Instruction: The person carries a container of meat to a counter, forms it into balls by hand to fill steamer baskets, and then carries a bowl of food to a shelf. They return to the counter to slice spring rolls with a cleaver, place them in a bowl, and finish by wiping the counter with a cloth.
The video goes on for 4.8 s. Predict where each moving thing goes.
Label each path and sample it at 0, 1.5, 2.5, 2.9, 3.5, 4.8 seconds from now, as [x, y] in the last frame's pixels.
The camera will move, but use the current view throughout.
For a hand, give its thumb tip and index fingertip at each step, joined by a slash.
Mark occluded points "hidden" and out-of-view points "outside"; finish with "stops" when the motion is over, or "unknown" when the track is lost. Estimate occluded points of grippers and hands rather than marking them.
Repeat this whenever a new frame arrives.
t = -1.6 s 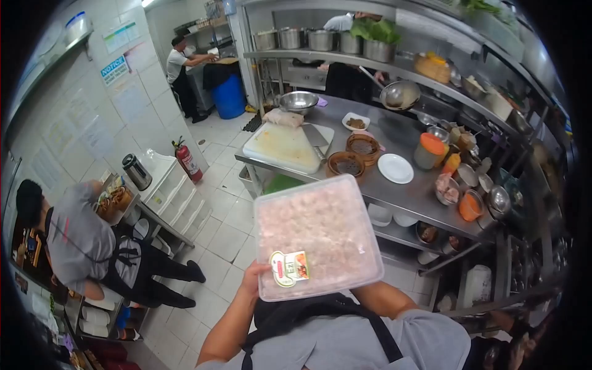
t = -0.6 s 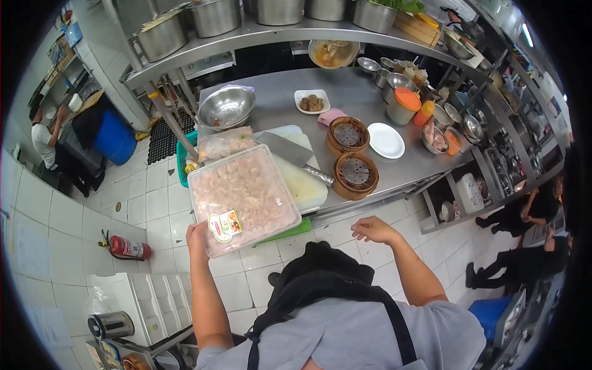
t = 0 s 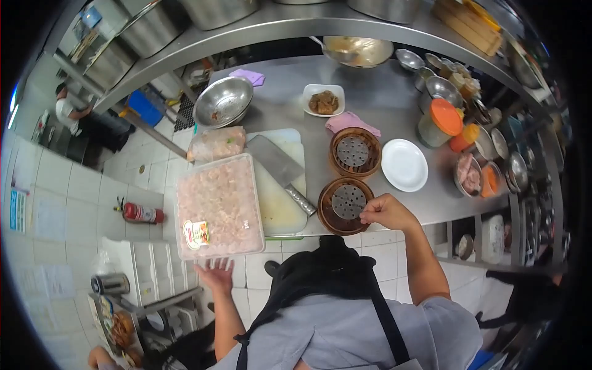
square white bowl of food: [324, 101] [324, 101] [324, 101] [324, 101] [324, 99] [149, 344]
left hand: [192, 263]/[206, 257] [281, 301]/[280, 301] [272, 295]/[272, 295] [268, 331]/[269, 332] [287, 348]/[290, 348] outside
right hand: [359, 216]/[367, 222] [358, 184]/[362, 183] [363, 146]/[367, 151] [347, 110]/[348, 115] [341, 102]/[342, 105] [146, 330]/[152, 331]

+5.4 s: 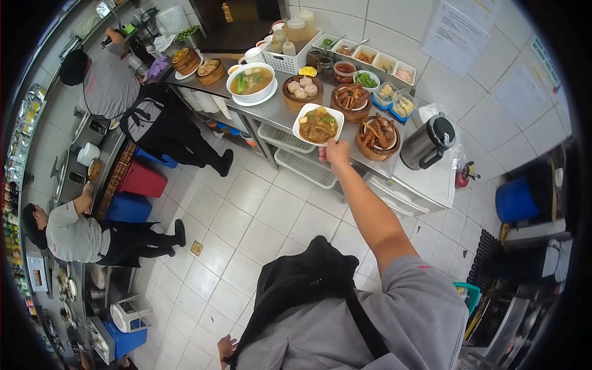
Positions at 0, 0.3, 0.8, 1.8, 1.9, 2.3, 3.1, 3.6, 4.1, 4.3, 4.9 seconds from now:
clear plastic tub full of meat dumplings: outside outside outside outside outside outside outside outside [407, 365] [407, 365] outside
left hand: [227, 335]/[231, 336] [220, 309]/[219, 306] [220, 264]/[222, 263] [419, 354]/[423, 341] [421, 353]/[423, 340] [414, 361]/[423, 348] [421, 353]/[414, 350] [423, 354]/[414, 351] [424, 348]/[415, 342] [423, 348]/[414, 341] [426, 350]/[422, 343]
right hand: [330, 140]/[324, 145] [326, 132]/[321, 140] [337, 298]/[335, 301] outside outside outside outside outside outside outside outside

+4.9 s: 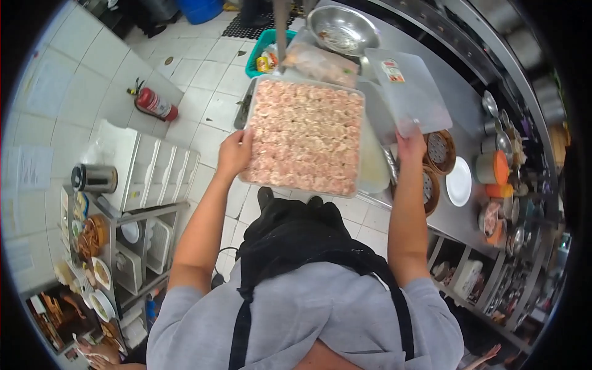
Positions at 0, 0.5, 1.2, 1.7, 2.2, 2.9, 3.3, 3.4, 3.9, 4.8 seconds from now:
raw meat dumpling: hidden hidden hidden hidden hidden hidden hidden hidden [264, 137] [254, 149]
left hand: [248, 131]/[246, 135] [247, 129]/[248, 142] [245, 130]/[247, 143] [244, 131]/[245, 143] [243, 132]/[243, 142] [250, 139]/[250, 147] [250, 140]/[250, 149] [250, 140]/[250, 149] [244, 144]/[241, 134] [233, 134]/[264, 128]
right hand: [415, 125]/[411, 121] [289, 126]/[274, 113] [261, 115]/[253, 116] [264, 117]/[250, 119] [265, 124]/[250, 121] [273, 135]/[257, 128] [273, 135]/[260, 132] [274, 131]/[261, 132] [274, 146]/[260, 128] [259, 158]/[249, 134]

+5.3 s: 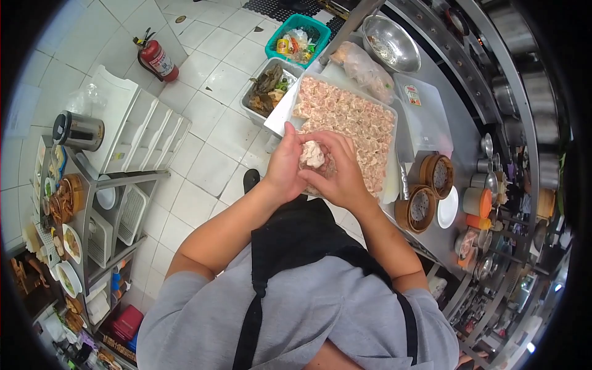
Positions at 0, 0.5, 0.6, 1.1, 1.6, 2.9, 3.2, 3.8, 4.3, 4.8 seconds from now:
raw meat dumpling: [313, 154] [314, 188] [306, 180] [251, 178] [252, 173] [362, 182] [398, 210] [426, 199] stops
left hand: [284, 123]/[322, 134] [302, 149]/[332, 165] [294, 150]/[319, 165] [245, 159]/[256, 160] [258, 184]/[258, 156] [361, 194]/[376, 167] [391, 217]/[412, 196] [386, 189]/[401, 166] [280, 138]/[273, 135] [282, 149]/[274, 150]
right hand: [305, 171]/[316, 135] [310, 186]/[310, 171] [312, 174]/[311, 159] [311, 131]/[304, 125] [320, 137]/[318, 131] [369, 208]/[386, 179] [402, 226]/[423, 209] [428, 204]/[434, 198] [357, 157]/[355, 138] [301, 142]/[293, 128]

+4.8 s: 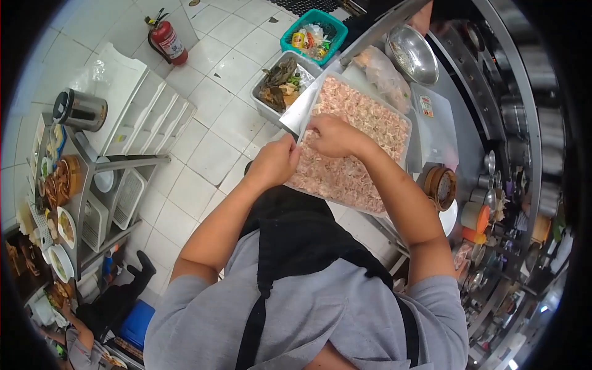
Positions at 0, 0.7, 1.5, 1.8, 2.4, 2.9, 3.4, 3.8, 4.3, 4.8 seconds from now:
raw meat dumpling: [312, 136] [289, 174] [275, 177] [276, 174] [277, 166] [325, 171] [420, 217] [428, 240] [428, 232] [425, 226]
raw meat dumpling: hidden hidden [317, 168] [287, 196] [252, 190] [358, 203] [451, 235] [455, 242] [456, 243] [453, 250]
raw meat dumpling: hidden hidden hidden hidden hidden [405, 184] [433, 223] stops
left hand: [299, 149]/[290, 149] [294, 152]/[299, 164] [283, 162]/[285, 166] [293, 159]/[304, 162] [252, 171]/[280, 144] [327, 169]/[340, 159] [422, 228]/[430, 216] [429, 232]/[432, 224] [430, 233]/[434, 223] [426, 237]/[430, 227]
right hand: [319, 144]/[312, 128] [310, 152]/[313, 130] [318, 179]/[314, 146] [320, 141]/[320, 114] [316, 128]/[319, 111] [406, 193]/[418, 183] [433, 234]/[443, 225] [429, 244]/[435, 234] [427, 240]/[435, 235] [427, 245]/[439, 234]

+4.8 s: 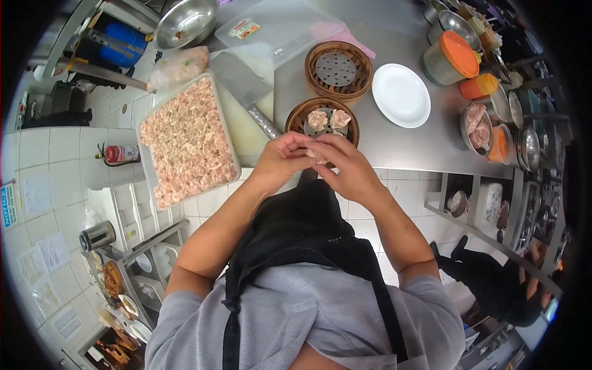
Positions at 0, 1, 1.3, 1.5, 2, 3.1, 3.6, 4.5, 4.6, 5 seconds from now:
green plastic container with lid: hidden [243, 146] [244, 148] [242, 151] [238, 154] [204, 300] [257, 297] [233, 242] [220, 244] [219, 246]
nearly empty clear plastic tub: hidden hidden hidden hidden [243, 190] [189, 296] [249, 285] [203, 235] [195, 237] [194, 238]
pale meat dumpling: hidden hidden hidden hidden [258, 216] [210, 315] [234, 317] [333, 63] [322, 61] [326, 70]
pale meat dumpling: hidden hidden hidden hidden [258, 224] [211, 321] [237, 322] [349, 79] [339, 75] [338, 83]
left hand: [310, 158]/[311, 139] [240, 267]/[240, 263] [259, 204]/[258, 200] [249, 170]/[252, 166] [238, 215]/[242, 211] [192, 317]/[183, 305] [215, 296]/[218, 287] [168, 301]/[177, 277] [165, 304]/[173, 280] [168, 302]/[174, 282]
right hand: [318, 169]/[314, 141] [278, 172]/[282, 173] [277, 149]/[283, 153] [277, 146]/[282, 151] [273, 140]/[273, 134] [208, 303]/[198, 294] [248, 322]/[234, 323] [326, 69]/[328, 57] [319, 67]/[321, 56] [333, 79]/[328, 59]

